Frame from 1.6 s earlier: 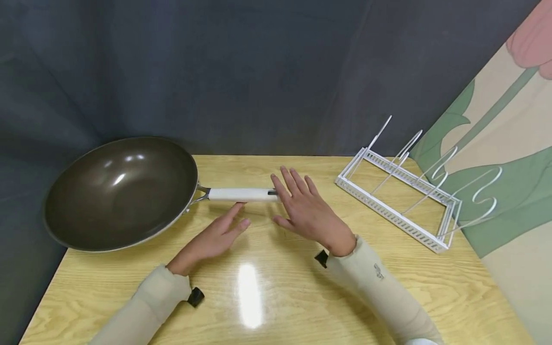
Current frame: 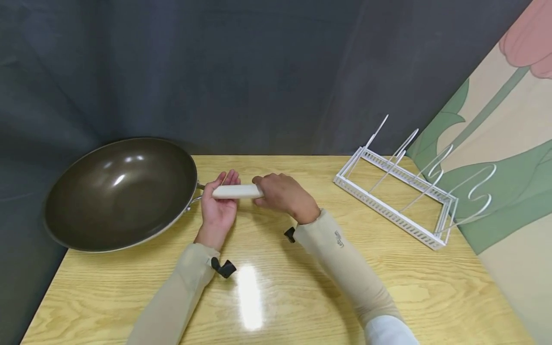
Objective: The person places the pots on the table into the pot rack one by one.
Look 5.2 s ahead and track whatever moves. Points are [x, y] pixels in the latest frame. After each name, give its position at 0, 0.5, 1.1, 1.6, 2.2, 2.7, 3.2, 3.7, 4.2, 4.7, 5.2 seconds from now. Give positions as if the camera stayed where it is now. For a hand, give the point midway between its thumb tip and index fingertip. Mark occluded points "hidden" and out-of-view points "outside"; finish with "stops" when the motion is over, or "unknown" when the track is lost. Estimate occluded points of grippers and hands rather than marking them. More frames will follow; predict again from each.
white wok with dark interior and white handle: [122, 195] [124, 193] [124, 189] [126, 187] [132, 185] [129, 179] [112, 156] [107, 123] [117, 97] [140, 80] [186, 72]
left hand: [227, 177] [228, 179] [227, 182] [227, 190] [227, 201] [229, 201] [228, 194] [235, 189] [247, 185] [260, 182] [278, 179]
right hand: [263, 196] [260, 194] [265, 217] [264, 223] [265, 233] [268, 237] [267, 237] [262, 239] [263, 238] [268, 241] [277, 241]

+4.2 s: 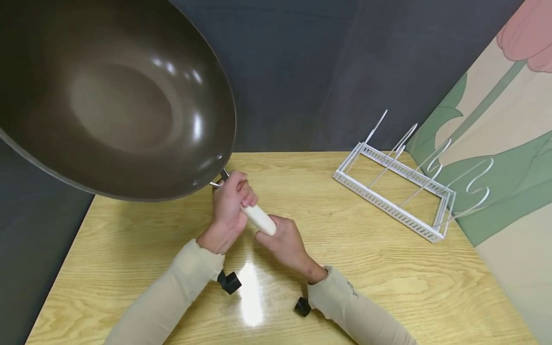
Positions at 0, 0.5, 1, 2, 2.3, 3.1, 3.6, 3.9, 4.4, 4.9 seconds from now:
white wok with dark interior and white handle: [116, 96] [140, 78] [188, 69] [253, 60] [272, 59] [314, 67] [337, 68] [356, 70] [388, 77] [415, 83]
left hand: [248, 182] [262, 179] [280, 176] [309, 174] [319, 174] [344, 180] [360, 186] [367, 187] [379, 193] [388, 196]
right hand: [265, 235] [270, 237] [279, 237] [296, 237] [302, 239] [317, 245] [330, 249] [333, 250] [340, 254] [345, 255]

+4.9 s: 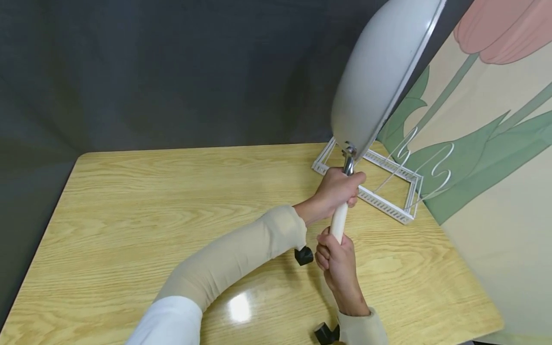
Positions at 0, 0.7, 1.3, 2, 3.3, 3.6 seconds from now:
white wok with dark interior and white handle: [385, 75] [408, 85] [414, 95] [416, 108] [405, 122] [402, 124]
left hand: [365, 183] [374, 190] [377, 192] [377, 196] [373, 200] [371, 200]
right hand: [327, 241] [335, 248] [337, 248] stops

